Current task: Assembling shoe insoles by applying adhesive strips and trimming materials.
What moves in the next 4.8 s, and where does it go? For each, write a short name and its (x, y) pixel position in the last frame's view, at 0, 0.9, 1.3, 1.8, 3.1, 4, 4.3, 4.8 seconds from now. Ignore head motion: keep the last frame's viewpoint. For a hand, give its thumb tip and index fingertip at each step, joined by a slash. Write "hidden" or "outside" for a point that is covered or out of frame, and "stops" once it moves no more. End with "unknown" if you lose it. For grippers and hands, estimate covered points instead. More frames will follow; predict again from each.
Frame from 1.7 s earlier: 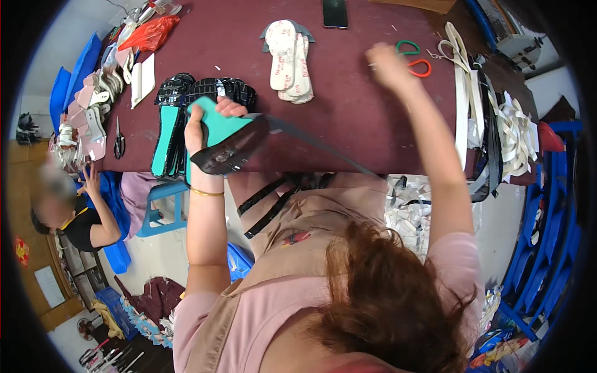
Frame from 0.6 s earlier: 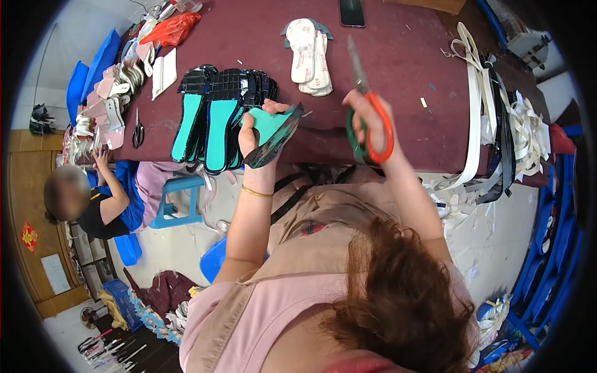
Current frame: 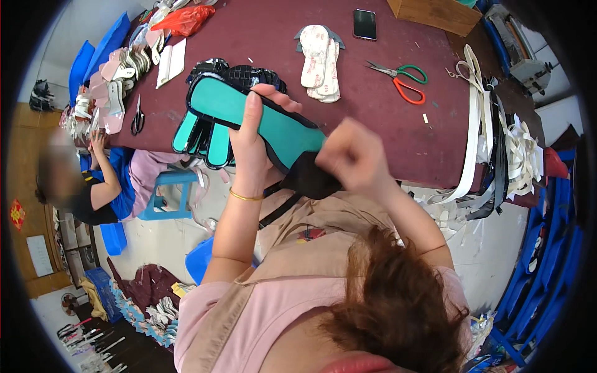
teal insole with black toe cover: (266, 131) (304, 142) (287, 125) (254, 89) (224, 115) stops
teal insole with black toe cover: (313, 56) (313, 56) (313, 56) (313, 56) (313, 57) (297, 121) (289, 138) (291, 135)
glossy black adhesive strip: hidden hidden hidden (303, 142) (343, 109) (347, 162) (332, 173) (353, 176)
left hand: (248, 93)/(265, 86) (265, 93)/(275, 82) (260, 106)/(285, 105) (265, 141)/(271, 131) (322, 36)/(316, 45) (314, 114)/(307, 103) (295, 114)/(297, 112) (297, 113)/(296, 106)
right hand: (322, 155)/(329, 153) (309, 126)/(300, 136) (311, 99)/(293, 99) (305, 106)/(307, 108) (336, 72)/(339, 73) (351, 94)/(341, 90) (331, 116)/(327, 120) (322, 118)/(325, 114)

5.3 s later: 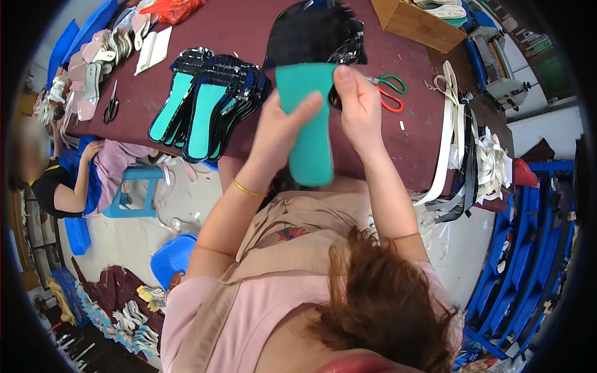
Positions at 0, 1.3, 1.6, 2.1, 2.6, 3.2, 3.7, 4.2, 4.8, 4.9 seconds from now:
scissors with red and green handles: (385, 88) (385, 88) (385, 88) (385, 88) (382, 82) (323, 162) (369, 94) (388, 87) stops
teal insole with black toe cover: (308, 98) (308, 126) (292, 143) (278, 128) (270, 113) (253, 108) (270, 116) (270, 112) (274, 142) (281, 159)
glossy black adhesive strip: hidden (360, 143) (317, 139) (326, 153) (347, 133) (312, 92) (318, 118) stops
left hand: (317, 95)/(314, 90) (310, 140)/(297, 130) (282, 93)/(293, 86) (241, 84)/(312, 95) (251, 82)/(268, 84) (252, 79)/(269, 72) (250, 79)/(267, 71) (276, 80)/(285, 74) (244, 67)/(285, 78) (257, 73)/(277, 77)
right hand: (339, 72)/(332, 89) (352, 129)/(358, 124) (308, 125)/(309, 126) (313, 122)/(312, 128) (366, 94)/(366, 88) (317, 177)/(305, 142) (361, 104)/(374, 88) (317, 112)/(323, 134) (283, 165)/(287, 170) (289, 142)/(278, 144)

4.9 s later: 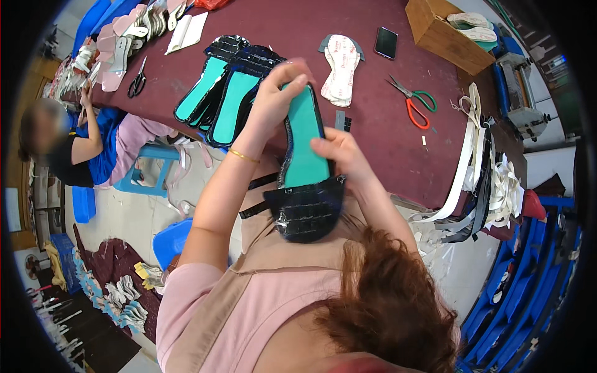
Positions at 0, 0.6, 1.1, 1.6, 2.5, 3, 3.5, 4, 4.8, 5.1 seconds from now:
teal insole with black toe cover: (305, 157) (309, 77) (240, 97) stops
glossy black adhesive strip: (342, 122) (337, 142) hidden hidden hidden hidden hidden hidden hidden hidden
glossy black adhesive strip: (255, 210) (255, 210) (255, 210) (255, 210) (255, 210) (255, 207) (278, 164) (214, 126) (306, 139) (314, 134)
left hand: (291, 70)/(309, 77) (288, 120)/(291, 104) (197, 161)/(199, 157) (216, 138)/(217, 137) (217, 148)/(211, 138) (245, 185)/(242, 181) (189, 143)/(198, 133) (206, 141)/(214, 126) (296, 145)/(303, 126) (304, 144)/(312, 125)
right hand: (316, 141)/(304, 142) (332, 105)/(326, 99) (400, 214)/(403, 207) (237, 130)/(228, 105) unknown

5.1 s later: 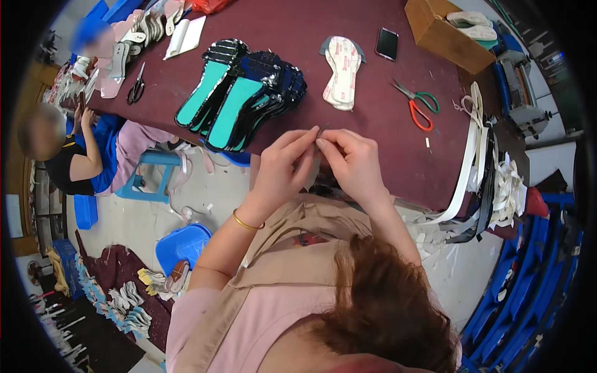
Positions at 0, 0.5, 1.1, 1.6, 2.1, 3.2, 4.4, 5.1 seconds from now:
teal insole with black toe cover: (343, 71) (343, 71) (343, 71) (340, 66) (330, 65) (272, 52) (289, 117) (297, 116)
glossy black adhesive strip: (319, 138) (285, 148) (352, 144) (352, 134) (349, 135) (353, 130) (336, 157) (341, 163)
left hand: (310, 150)/(318, 129) (253, 128)/(262, 128) (345, 137)/(348, 120) (350, 89)/(334, 70) (341, 86)/(325, 75) (264, 31)/(277, 27) (299, 102)/(290, 85) (298, 75)/(306, 90)
right hand: (324, 142)/(324, 139) (393, 156)/(396, 158) (352, 142)/(346, 139) (358, 70)/(358, 64) (348, 66)/(350, 66) (387, 69)/(386, 73) (324, 102)/(320, 99) (326, 102)/(321, 119)

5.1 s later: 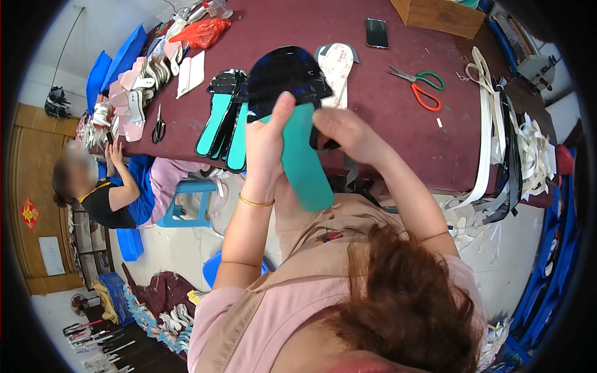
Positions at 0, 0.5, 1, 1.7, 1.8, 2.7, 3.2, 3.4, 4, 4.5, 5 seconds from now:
scissors with red and green handles: (419, 85) (419, 85) (419, 85) (419, 85) (419, 85) (419, 85) (391, 119) (355, 182) (419, 82) stops
teal insole with black toe cover: (295, 129) (278, 93) (304, 117) (316, 143) (317, 144) (295, 139) (281, 123) (293, 121) (302, 139) (310, 131) (289, 162)
glossy black adhesive strip: (347, 163) (301, 87) (387, 135) (338, 126) (332, 114) (367, 161) (345, 125) (354, 127) hidden hidden (324, 134)
left hand: (283, 92)/(296, 103) (275, 101)/(295, 99) (291, 120)/(321, 120) (308, 97)/(319, 101) (295, 82)/(318, 90) (279, 91)/(305, 93) (272, 102)/(285, 95) (289, 101)/(302, 94) (281, 106)/(295, 93) (314, 100)/(322, 95) (223, 123)/(240, 114)
right hand: (314, 110)/(318, 126) (303, 101)/(312, 108) (345, 101)/(345, 90) (339, 121)/(341, 122) (333, 114)/(334, 118) (338, 134)/(332, 131) (389, 137)/(394, 107) (360, 182)/(339, 171) (359, 130)/(367, 115) (343, 139)/(352, 150) (334, 149)/(339, 162)

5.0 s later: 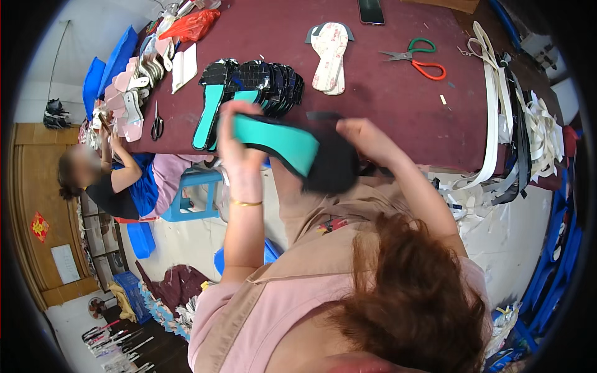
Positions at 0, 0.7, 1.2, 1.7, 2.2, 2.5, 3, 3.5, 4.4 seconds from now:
teal insole with black toe cover: (289, 147) (239, 109) stops
teal insole with black toe cover: (329, 57) (333, 48) (293, 43) (353, 117) (356, 116) (375, 113) (432, 61) (410, 45) (423, 124)
glossy black adhesive strip: (324, 117) (331, 94) (377, 117) (407, 145) (388, 148) (417, 155) (445, 144) (396, 85) (399, 94)
left hand: (218, 114)/(235, 102) (347, 52)/(332, 48) (264, 26)/(280, 21) (355, 99)/(349, 85) (354, 94)/(346, 79) (356, 81)/(346, 63) (403, 44)/(401, 38) (353, 22)/(374, 23) (380, 79)/(374, 70)
right hand: (335, 132)/(341, 145) (335, 96)/(337, 90) (361, 69)/(367, 76) (373, 89)/(369, 85) (377, 98)/(372, 101) (381, 97)/(384, 91) (417, 34)/(416, 47) (405, 101)/(407, 103) (402, 99)/(405, 96)

